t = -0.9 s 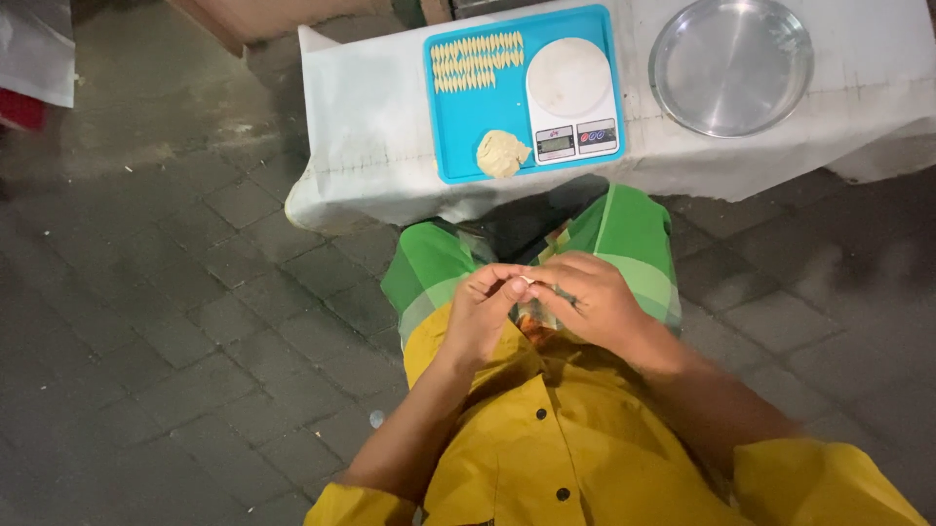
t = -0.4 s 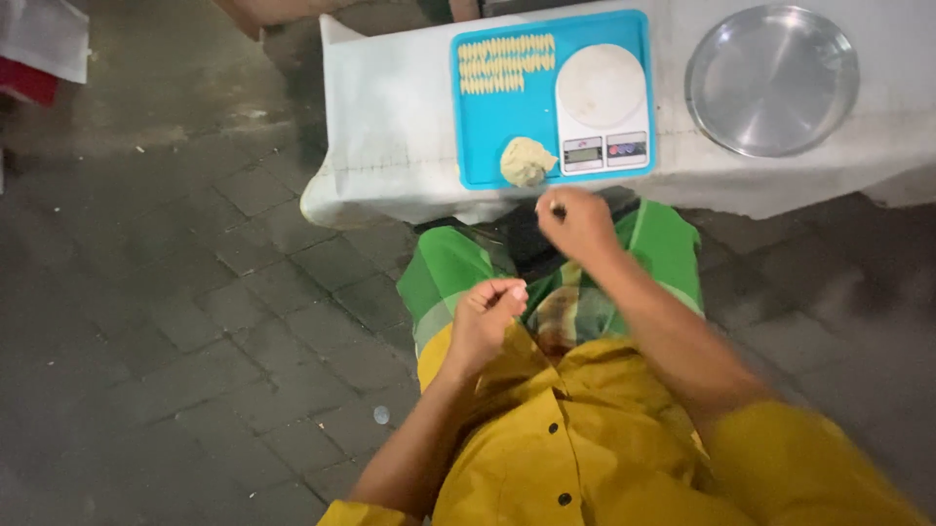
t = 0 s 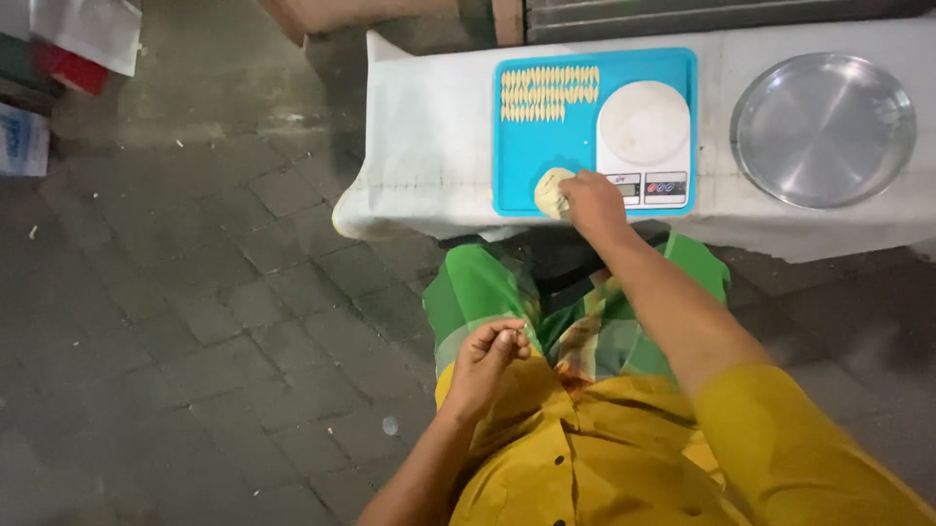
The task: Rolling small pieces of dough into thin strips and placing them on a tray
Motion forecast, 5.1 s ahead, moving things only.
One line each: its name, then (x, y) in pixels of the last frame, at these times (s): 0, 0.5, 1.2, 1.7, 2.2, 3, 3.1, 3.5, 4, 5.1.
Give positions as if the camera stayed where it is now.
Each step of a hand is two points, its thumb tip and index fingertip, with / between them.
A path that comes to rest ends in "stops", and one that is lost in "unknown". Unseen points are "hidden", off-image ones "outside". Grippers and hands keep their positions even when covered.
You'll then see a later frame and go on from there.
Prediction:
small piece of dough: (522, 326) (520, 305) (567, 310) hidden hidden hidden hidden (517, 287) (527, 288) hidden
small piece of dough: hidden hidden (621, 323) (603, 326) (619, 286) (610, 296) (606, 299) (605, 293) (607, 291) hidden
left hand: (507, 332)/(518, 323) (508, 312)/(519, 304) (547, 326)/(566, 312) (592, 322)/(596, 315) (562, 239)/(559, 239) (520, 231)/(527, 224) (526, 260)/(527, 255) (518, 293)/(521, 275) (519, 288)/(529, 281) (521, 291)/(533, 270)
right hand: (563, 191)/(564, 191) (632, 259)/(615, 250) (622, 328)/(605, 306) (598, 327)/(594, 315) (620, 291)/(617, 279) (612, 298)/(604, 289) (607, 302)/(602, 292) (609, 298)/(610, 290) (616, 292)/(610, 285) (620, 294)/(609, 275)

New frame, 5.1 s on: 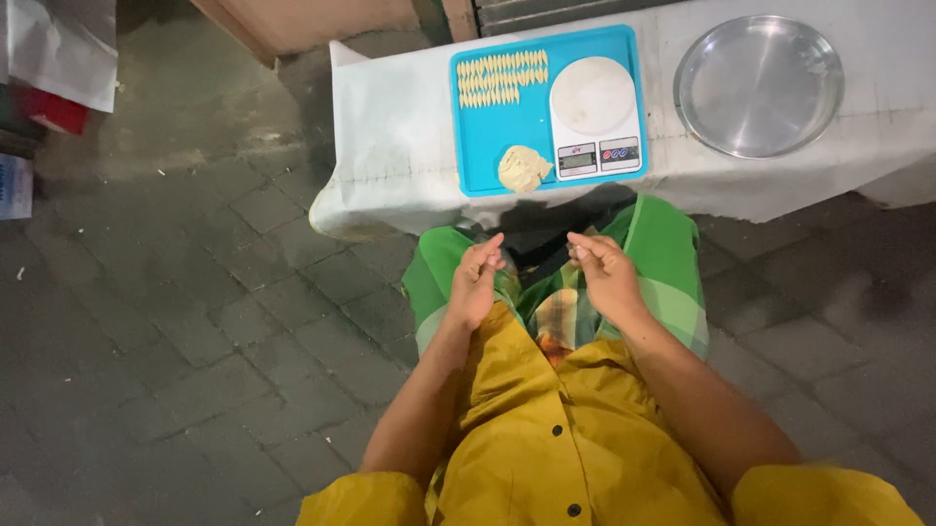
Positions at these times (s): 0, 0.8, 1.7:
small piece of dough: hidden (504, 259) (484, 253)

